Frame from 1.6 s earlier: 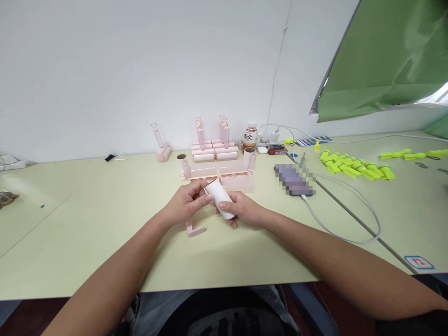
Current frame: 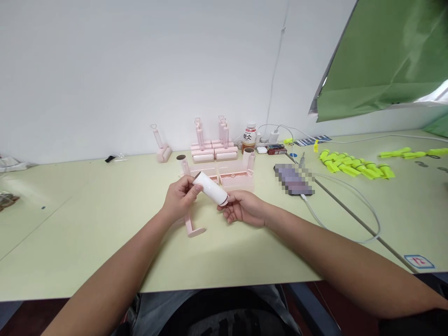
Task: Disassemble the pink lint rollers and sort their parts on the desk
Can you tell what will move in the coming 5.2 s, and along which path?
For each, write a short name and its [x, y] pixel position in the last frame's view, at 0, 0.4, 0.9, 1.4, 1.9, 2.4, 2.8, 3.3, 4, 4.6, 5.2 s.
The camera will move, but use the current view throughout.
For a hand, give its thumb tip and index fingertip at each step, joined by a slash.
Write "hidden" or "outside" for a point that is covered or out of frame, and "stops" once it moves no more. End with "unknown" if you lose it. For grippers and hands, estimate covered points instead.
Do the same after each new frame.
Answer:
white adhesive roll: [211, 189] [211, 189] [207, 186] [208, 187] [208, 188] [208, 189] [216, 191] [265, 165] [260, 174] stops
pink roller frame: [190, 223] [190, 223] [190, 223] [190, 223] [190, 223] [190, 223] [190, 223] [190, 223] [190, 223] [190, 223] [222, 208]
clear roller handle tube: [175, 222] [175, 222] [175, 222] [175, 222] [175, 222] [175, 222] [175, 222] [175, 222] [175, 222] [178, 220] [212, 208]
pink round end cap: [225, 203] [228, 206] [231, 207] [234, 201] hidden hidden hidden [246, 199] [246, 202] [248, 204] hidden
left hand: [201, 186]/[196, 190] [203, 187]/[198, 191] [200, 184]/[195, 188] [200, 185]/[196, 188] [200, 186]/[196, 189] [201, 185]/[196, 189] [211, 193]/[205, 196] [245, 223]/[244, 206] [264, 237]/[254, 213] [181, 222]/[175, 221] [213, 212]/[217, 215]
right hand: [226, 202]/[218, 201] [227, 208]/[222, 206] [237, 207]/[235, 208] [247, 207]/[238, 207] [239, 205]/[232, 209] [244, 202]/[235, 203] [225, 198]/[221, 180] [261, 170]/[267, 160] [258, 180]/[261, 166] [261, 173]/[264, 155] [219, 212]/[224, 228]

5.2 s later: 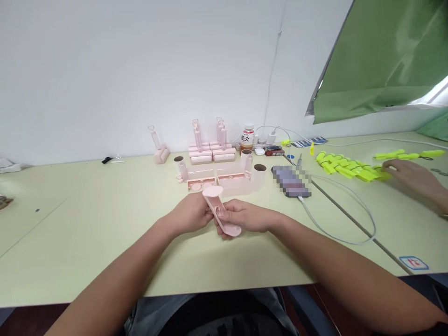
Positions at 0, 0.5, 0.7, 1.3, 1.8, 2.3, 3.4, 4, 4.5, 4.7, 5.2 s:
pink roller frame: [220, 211] [227, 206] [236, 201] [241, 196] stops
clear roller handle tube: [209, 211] [197, 199] [213, 208] [222, 203] [222, 207] [224, 205] [207, 198] [227, 198] [243, 188] [268, 186] [258, 182]
pink heart-loop handle cap: hidden hidden hidden hidden hidden hidden [226, 214] [241, 208] hidden hidden hidden
pink round end cap: hidden hidden hidden hidden [249, 209] [248, 201] stops
left hand: [211, 214]/[215, 217] [208, 205]/[208, 200] [220, 211]/[225, 208] [224, 206]/[223, 209] [226, 213]/[225, 214] [225, 209]/[228, 206] [207, 178]/[211, 205] [236, 207]/[228, 211] [236, 215]/[231, 201] [234, 214]/[232, 208] [234, 218]/[233, 220]
right hand: [217, 214]/[222, 231] [226, 211]/[245, 212] [238, 205]/[252, 207] [230, 243]/[228, 213] [225, 263]/[227, 218] [222, 249]/[221, 211] [224, 223]/[225, 229] [235, 187]/[234, 192] [247, 183]/[248, 181] [264, 177]/[270, 181] [257, 180]/[261, 181]

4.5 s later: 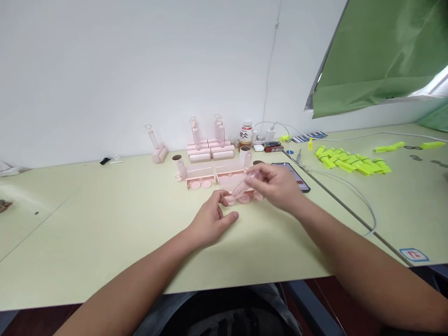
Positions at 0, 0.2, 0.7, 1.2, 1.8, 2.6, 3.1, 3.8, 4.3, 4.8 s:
clear roller handle tube: [242, 185] [267, 183] [257, 178] stops
left hand: [235, 213]/[230, 199] [233, 212]/[232, 205] [234, 215]/[233, 217] [233, 215]/[232, 218] [233, 215]/[232, 217] [159, 146]/[161, 145] [166, 157]/[151, 148] [167, 157]/[149, 153] [165, 156]/[151, 158] [161, 159]/[153, 162]
right hand: [246, 180]/[247, 178] [263, 174]/[269, 177] [256, 177]/[260, 178] [258, 175]/[262, 170] [269, 182]/[264, 176] [270, 178]/[268, 163] [269, 162]/[269, 155] [262, 164]/[263, 157] [262, 163]/[262, 160] [255, 173]/[253, 172]

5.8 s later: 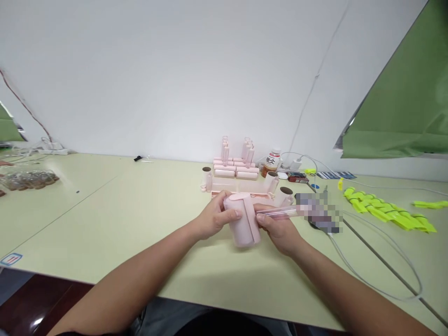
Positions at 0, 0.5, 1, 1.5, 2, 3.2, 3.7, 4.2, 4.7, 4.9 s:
pink roller frame: [251, 217] [257, 212] [263, 207] [240, 235] [234, 239] [245, 226] [244, 244] [244, 252] [247, 237] [240, 231]
clear roller handle tube: [279, 213] [288, 210] [296, 207] [259, 266] [238, 270] [244, 265] [250, 280] [250, 284] [244, 264] [229, 250]
pink heart-loop handle cap: [305, 209] [318, 210] [329, 210] [284, 308] [241, 313] [240, 314] [255, 334] outside [238, 302] [214, 277]
translucent pink roller cover: [237, 222] [227, 205] [234, 199] [226, 202] stops
white adhesive roll: [239, 221] [246, 214] [253, 208] [236, 219] [235, 225] [225, 201] [231, 211] [231, 212] [231, 206] [213, 186]
left hand: [242, 212]/[236, 202] [227, 216]/[229, 200] [234, 200]/[237, 196] [243, 232]/[244, 225] [234, 235]/[235, 230] [226, 207]/[216, 195] [230, 210]/[216, 194] [231, 211]/[219, 194] [228, 203]/[208, 193] [211, 183]/[194, 181]

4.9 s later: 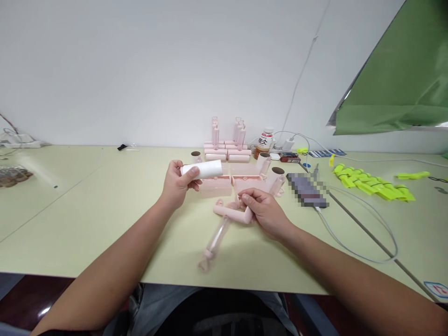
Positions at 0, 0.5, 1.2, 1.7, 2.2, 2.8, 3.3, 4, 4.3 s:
pink roller frame: [233, 214] [185, 232] [185, 232] [185, 232] [185, 232] [185, 216] [199, 199] [208, 196] [214, 196]
clear roller handle tube: [219, 235] [157, 216] [157, 216] [157, 216] [157, 216] [171, 215] [182, 200] [176, 198] [181, 201]
pink heart-loop handle cap: [207, 259] [179, 240] [144, 216] [144, 216] hidden hidden hidden hidden hidden
white adhesive roll: [202, 171] [207, 176] [248, 186] [217, 173] [188, 177] [191, 176] stops
pink round end cap: [240, 199] [218, 207] stops
left hand: [200, 168]/[182, 167] [205, 170]/[188, 169] [219, 204]/[212, 202] [213, 208]/[214, 204] [180, 198]/[180, 200] [173, 222]/[173, 215] [193, 206]/[199, 205] [196, 209]/[193, 209] [197, 211]/[193, 212]
right hand: [241, 195]/[239, 197] [223, 239]/[209, 234] [257, 185]/[264, 175] [224, 174]/[228, 160] [187, 175]/[184, 169] [192, 171]/[194, 171] [192, 195]/[197, 205] [218, 192]/[219, 190] [210, 246]/[208, 231]

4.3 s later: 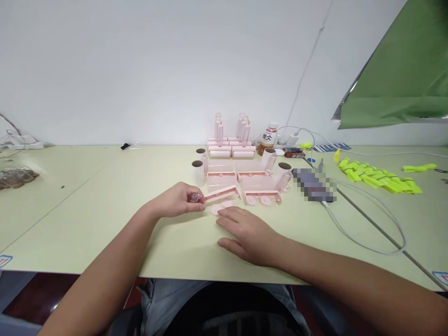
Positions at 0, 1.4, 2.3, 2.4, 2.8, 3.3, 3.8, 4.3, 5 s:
clear roller handle tube: [195, 198] [208, 199] [198, 185] [196, 182] [197, 187] [183, 176] [190, 182] [195, 182] [198, 181]
pink heart-loop handle cap: hidden hidden [200, 205] [204, 202] [215, 205] [212, 178] [202, 185] stops
pink round end cap: [216, 209] [219, 202] hidden hidden hidden hidden hidden hidden [222, 202]
left hand: [206, 208]/[201, 209] [207, 206]/[206, 208] [207, 177]/[201, 186] [196, 168]/[197, 181] [200, 169]/[200, 191] [197, 175]/[188, 181] [198, 190]/[192, 186] [197, 194]/[193, 186] [197, 195]/[193, 183]
right hand: [221, 242]/[217, 227] [200, 240]/[206, 210] [201, 228]/[205, 206] [201, 221]/[206, 201] [209, 211]/[208, 210] [210, 181]/[210, 180] [202, 184]/[206, 188] [203, 188]/[204, 184] [214, 221]/[210, 222]

